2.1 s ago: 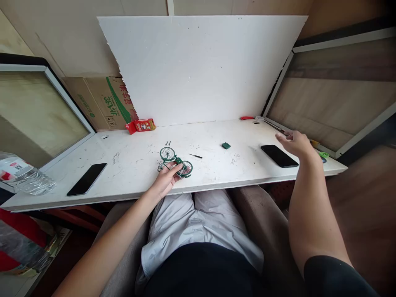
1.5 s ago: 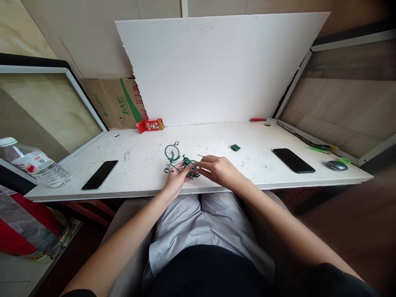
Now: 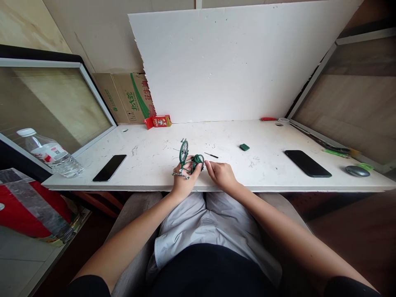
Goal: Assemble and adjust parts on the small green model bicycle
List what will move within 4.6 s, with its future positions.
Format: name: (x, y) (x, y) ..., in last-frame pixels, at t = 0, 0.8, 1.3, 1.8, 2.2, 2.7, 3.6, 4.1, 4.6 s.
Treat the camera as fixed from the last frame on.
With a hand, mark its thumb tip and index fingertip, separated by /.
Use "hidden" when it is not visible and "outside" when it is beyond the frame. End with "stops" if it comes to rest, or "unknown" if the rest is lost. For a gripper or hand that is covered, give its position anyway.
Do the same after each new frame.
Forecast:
left hand: (203, 163)/(200, 160) (201, 162)/(199, 162) (200, 162)/(198, 163) (200, 162)/(197, 160) (200, 162)/(195, 156) (200, 163)/(196, 158) (199, 163)/(193, 153) stops
right hand: (205, 162)/(210, 174) (206, 167)/(207, 170) (204, 167)/(206, 170) (204, 166)/(207, 170) (204, 166)/(207, 167) (204, 166)/(206, 168) (205, 165)/(205, 168) (204, 165)/(205, 167) (205, 163)/(202, 170)

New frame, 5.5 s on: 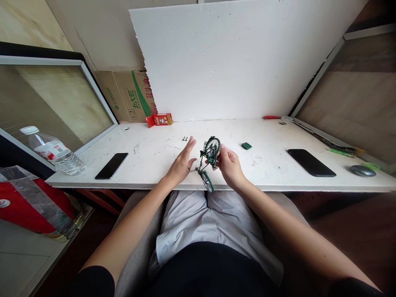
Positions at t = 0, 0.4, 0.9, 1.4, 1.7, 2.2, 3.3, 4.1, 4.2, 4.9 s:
small green model bicycle: (208, 161) (208, 161) (204, 169) (202, 174) (201, 175) (201, 178) (202, 171) (201, 170) (201, 170) (195, 171)
left hand: (197, 159)/(196, 142) (210, 171)/(201, 138) (205, 171)/(197, 141) (200, 172)/(198, 144) (198, 173)/(201, 145) (196, 178)/(203, 147) (197, 164)/(203, 142) (204, 173)/(201, 145) (204, 172)/(201, 145) (189, 155)/(202, 149)
right hand: (222, 143)/(216, 156) (220, 147)/(215, 157) (213, 156)/(208, 156) (213, 158)/(208, 163) (215, 160)/(208, 164) (218, 165)/(205, 162) (211, 157)/(211, 160) (209, 158)/(212, 174) (210, 157)/(211, 174) (200, 164)/(202, 167)

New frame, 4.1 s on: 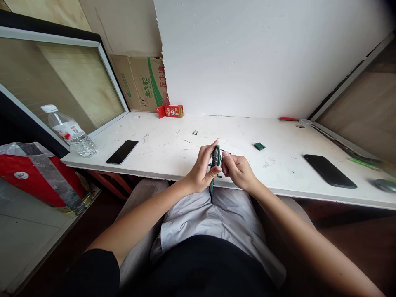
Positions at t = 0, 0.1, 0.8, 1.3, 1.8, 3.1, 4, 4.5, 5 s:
small green model bicycle: (215, 166) (215, 166) (209, 166) (210, 168) (211, 169) (213, 169) (219, 171) (216, 162) (216, 156)
left hand: (220, 169)/(218, 140) (219, 168)/(218, 140) (206, 149)/(218, 144) (203, 148)/(217, 151) (205, 145)/(221, 150) (209, 159)/(220, 145) (217, 156)/(226, 148) (224, 162)/(227, 150) (216, 162)/(220, 153)
right hand: (225, 154)/(226, 171) (227, 153)/(225, 171) (215, 159)/(215, 163) (218, 158)/(217, 160) (226, 154)/(221, 155) (225, 161)/(219, 155) (226, 156)/(225, 159) (221, 158)/(223, 152) (223, 156)/(224, 150)

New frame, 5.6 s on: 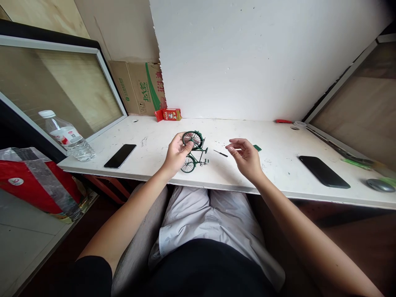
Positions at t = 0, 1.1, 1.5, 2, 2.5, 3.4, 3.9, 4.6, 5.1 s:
small green model bicycle: (194, 152) (204, 171) (201, 164) (198, 173) (174, 156) (176, 155) (179, 153) (196, 148) (201, 147)
left hand: (195, 142)/(192, 136) (207, 160)/(207, 157) (206, 154)/(205, 156) (207, 165)/(206, 164) (181, 146)/(176, 147) (182, 145)/(176, 147) (182, 141)/(181, 143) (203, 137)/(198, 139) (208, 143)/(200, 149)
right hand: (229, 147)/(230, 142) (212, 156)/(212, 159) (211, 152)/(212, 154) (205, 156)/(208, 163) (190, 146)/(191, 147) (201, 145)/(199, 145) (205, 137)/(203, 138) (215, 139)/(214, 141) (214, 137)/(208, 141)

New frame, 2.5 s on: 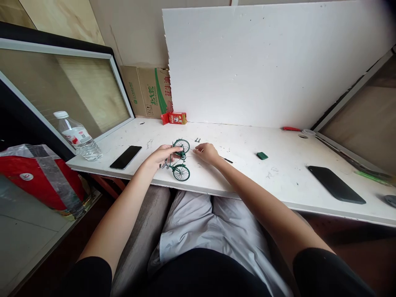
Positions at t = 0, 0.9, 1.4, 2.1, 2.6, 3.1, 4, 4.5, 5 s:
small green model bicycle: (179, 160) (180, 159) (184, 157) (201, 153) (206, 153) (207, 154) (206, 154) (209, 163) (206, 167)
left hand: (186, 150)/(181, 151) (187, 149)/(181, 151) (188, 146)/(186, 147) (208, 143)/(204, 144) (214, 149)/(205, 155) (215, 153)/(209, 157) (213, 151)/(209, 154) (216, 152)/(213, 153) (208, 149)/(209, 155)
right hand: (195, 150)/(196, 151) (206, 150)/(203, 150) (211, 143)/(208, 143) (221, 145)/(220, 147) (220, 144)/(214, 147) (222, 147)/(214, 149) (215, 147)/(220, 141) (216, 148)/(215, 148) (215, 153)/(211, 152)

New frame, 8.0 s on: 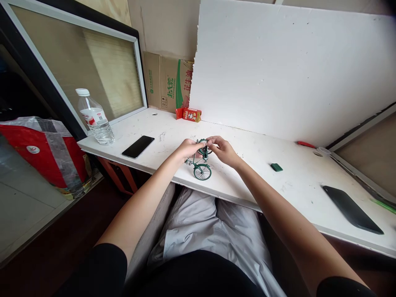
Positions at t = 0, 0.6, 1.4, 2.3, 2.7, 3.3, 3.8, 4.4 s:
small green model bicycle: (201, 159) (202, 161) (204, 163) (208, 168) stops
left hand: (209, 143)/(205, 147) (210, 145)/(206, 148) (212, 149)/(206, 154) (216, 153)/(212, 156) (217, 152)/(214, 156) (219, 153)/(217, 156) (220, 153)/(217, 156) (215, 153)/(213, 154)
right hand: (208, 143)/(208, 147) (207, 144)/(208, 148) (210, 151)/(207, 151) (212, 156)/(213, 156) (216, 156)/(214, 155) (219, 156)/(217, 156) (219, 157)/(221, 157) (221, 148)/(220, 150)

